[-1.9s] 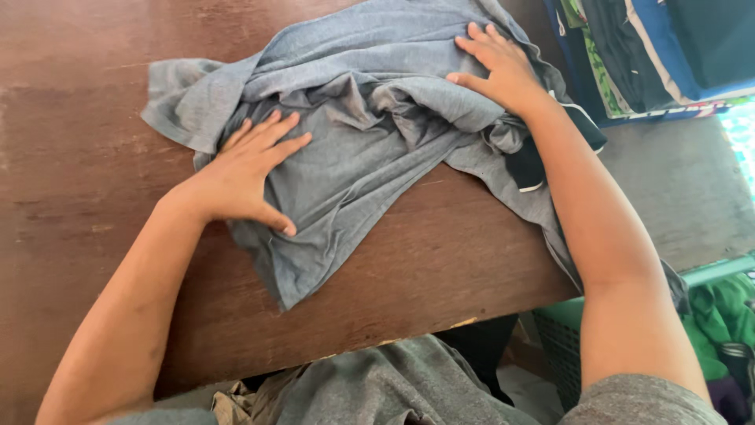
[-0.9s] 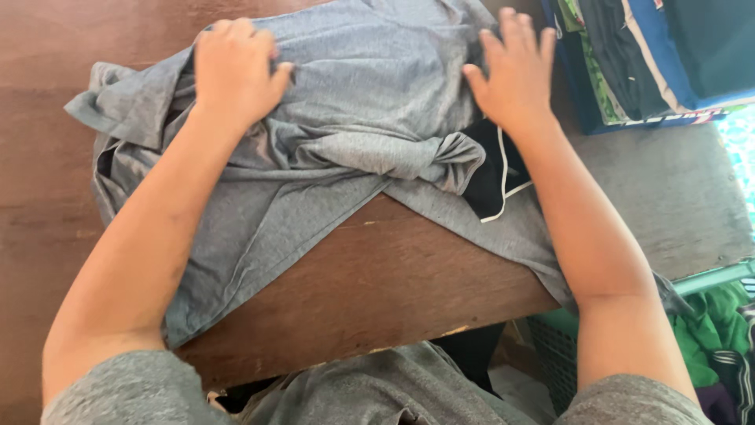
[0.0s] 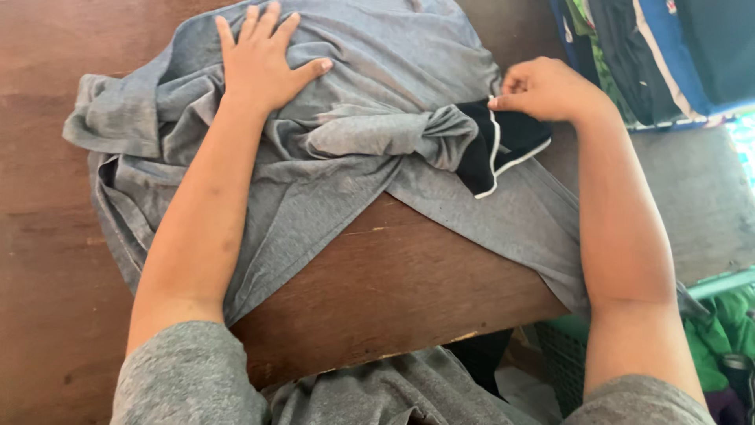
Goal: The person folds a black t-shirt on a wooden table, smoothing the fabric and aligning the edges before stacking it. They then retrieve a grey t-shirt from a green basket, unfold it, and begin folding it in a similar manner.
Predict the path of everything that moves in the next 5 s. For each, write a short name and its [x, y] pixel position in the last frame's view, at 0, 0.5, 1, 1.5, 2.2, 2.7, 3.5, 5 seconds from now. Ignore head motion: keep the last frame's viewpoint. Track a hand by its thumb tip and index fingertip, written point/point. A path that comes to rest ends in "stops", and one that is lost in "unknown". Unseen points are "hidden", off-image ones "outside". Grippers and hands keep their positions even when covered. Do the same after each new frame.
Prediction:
grey shirt with black collar: [324, 130] [322, 131] [303, 126] [287, 138] [306, 150] [298, 141] [303, 154] [306, 149]
left hand: [329, 66]/[292, 15] [333, 85]/[310, 36] [305, 31]/[289, 12] [416, 119]/[378, 60] [407, 190]/[390, 137] [377, 227]/[368, 173] [381, 234]/[369, 183] [488, 71]/[470, 29]
right hand: [496, 97]/[516, 93] [505, 34]/[519, 23] [423, 116]/[440, 101] [443, 202]/[447, 179] [494, 108]/[513, 95] [480, 109]/[505, 62] [515, 96]/[517, 105] [537, 219]/[525, 203]

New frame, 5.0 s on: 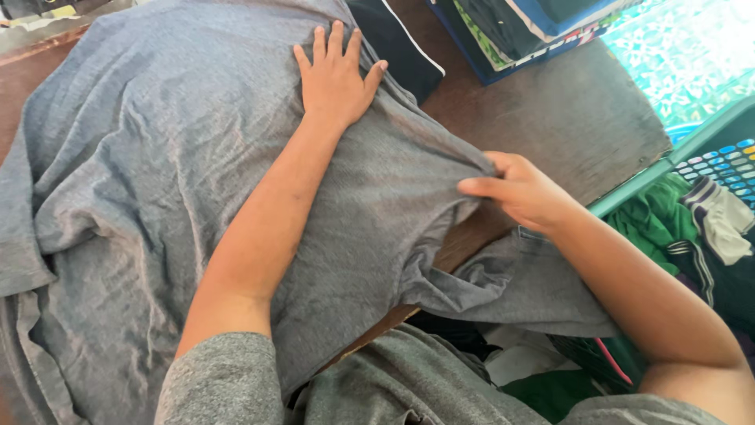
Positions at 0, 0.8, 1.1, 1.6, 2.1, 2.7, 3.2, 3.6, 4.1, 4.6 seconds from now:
grey shirt with black collar: [224, 189] [268, 206] [281, 220] [275, 214] [266, 214] [268, 217] [260, 217] [256, 228] [268, 219] [284, 208]
left hand: [383, 64]/[354, 29] [450, 104]/[417, 60] [306, 81]/[276, 49] [124, 139]/[93, 125] [92, 104]/[65, 87] [65, 123]/[35, 118] [62, 116]/[12, 96] [21, 135]/outside [149, 122]/[116, 93] [325, 2]/outside
right hand: [460, 194]/[450, 180] [484, 119]/[494, 100] [396, 93]/[402, 49] [334, 80]/[342, 35] [352, 81]/[359, 37] [351, 82]/[357, 37] [353, 81]/[358, 34] [348, 84]/[360, 29] [351, 84]/[354, 41] [398, 26]/[388, 8]

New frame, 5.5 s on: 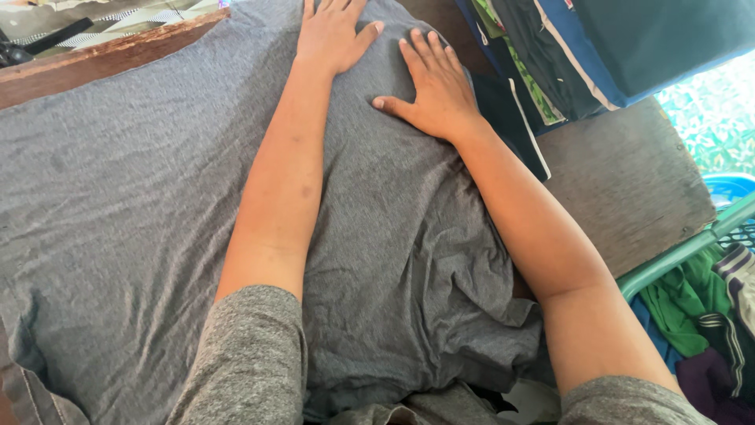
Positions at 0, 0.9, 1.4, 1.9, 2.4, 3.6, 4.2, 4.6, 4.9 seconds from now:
grey shirt with black collar: [324, 218] [281, 226] [286, 232] [288, 235] [296, 231] [292, 231] stops
left hand: [378, 26]/outside [268, 72]/[259, 40] [228, 97]/[205, 53] [238, 98]/[213, 54] [234, 103]/[213, 57] [112, 220]/[61, 174] [117, 188]/[72, 165] [204, 121]/[164, 89] [185, 122]/[143, 88]
right hand: [375, 107]/[405, 41] [377, 113]/[405, 47] [394, 109]/[418, 53] [318, 91]/[328, 42] [298, 113]/[304, 66] stops

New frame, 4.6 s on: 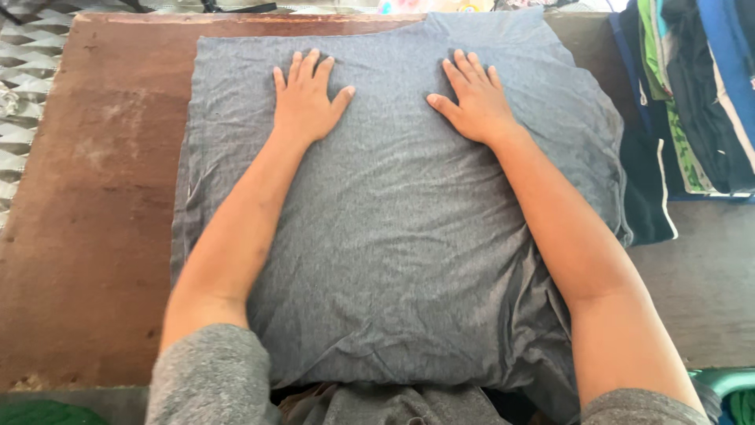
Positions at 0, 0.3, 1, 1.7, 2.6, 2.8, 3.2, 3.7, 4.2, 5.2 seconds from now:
left hand: [349, 93]/[327, 62] [335, 91]/[311, 59] [310, 89]/[289, 60] [263, 72]/[233, 49] [307, 81]/[283, 55] [307, 80]/[284, 52] [298, 74]/[272, 48] [263, 69]/[234, 47] [293, 81]/[266, 54] [295, 81]/[270, 55]
right hand: [432, 100]/[449, 61] [430, 101]/[448, 61] [430, 101]/[447, 63] [431, 100]/[448, 62] [502, 98]/[526, 69] [501, 97]/[527, 68] [499, 96]/[524, 67] [516, 91]/[554, 63] [567, 80]/[578, 62] [540, 101]/[557, 71]

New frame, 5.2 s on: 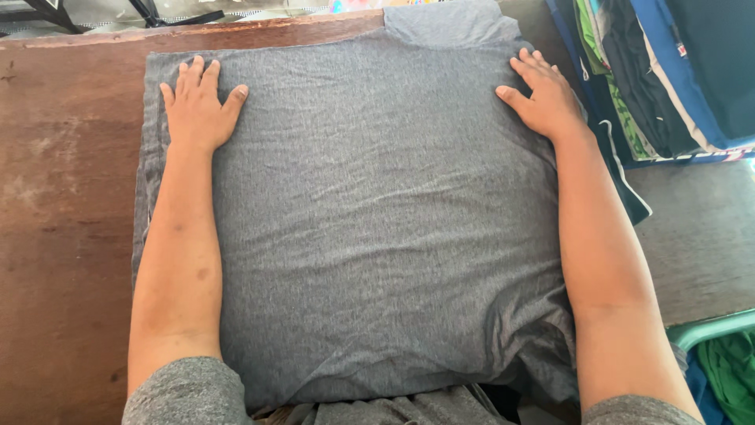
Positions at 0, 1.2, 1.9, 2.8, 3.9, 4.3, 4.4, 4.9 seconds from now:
grey shirt with black collar: [372, 213] [370, 207] [370, 207] [370, 215] [387, 219] [381, 229] [382, 228] [381, 235]
left hand: [242, 89]/[212, 62] [238, 88]/[216, 61] [238, 88]/[216, 62] [222, 71]/[211, 66] [156, 138]/[157, 133] [177, 178]/[173, 173] [179, 178]/[175, 172] [166, 189]/[165, 182]
right hand: [500, 91]/[514, 59] [501, 90]/[516, 58] [500, 90]/[515, 57] [513, 55]/[526, 52] [564, 53]/[572, 36] [536, 94]/[546, 77] [528, 91]/[542, 74] [554, 82]/[572, 60]

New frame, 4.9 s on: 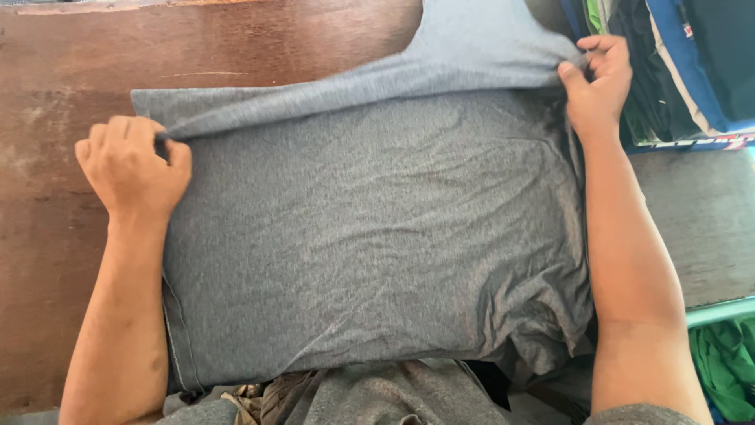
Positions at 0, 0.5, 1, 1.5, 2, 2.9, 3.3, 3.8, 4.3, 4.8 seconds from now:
grey shirt with black collar: [377, 218] [379, 218] [376, 223] [373, 216] [374, 222] [394, 220] [376, 223] [375, 212] stops
left hand: [161, 156]/[160, 149] [178, 133]/[171, 137] [245, 88]/[235, 90] [484, 52]/[495, 46] outside [411, 138]/[398, 127] [360, 113]/[359, 99] [358, 106]/[351, 93] [364, 131]/[357, 81] [403, 104]/[399, 65]
right hand: [562, 72]/[582, 50] [553, 82]/[567, 59] [547, 85]/[564, 59] [549, 85]/[578, 34] [544, 90]/[559, 47] [591, 82]/[570, 82] [563, 67]/[575, 55] [580, 60]/[587, 49] [507, 107]/[542, 55] [512, 82]/[532, 43]

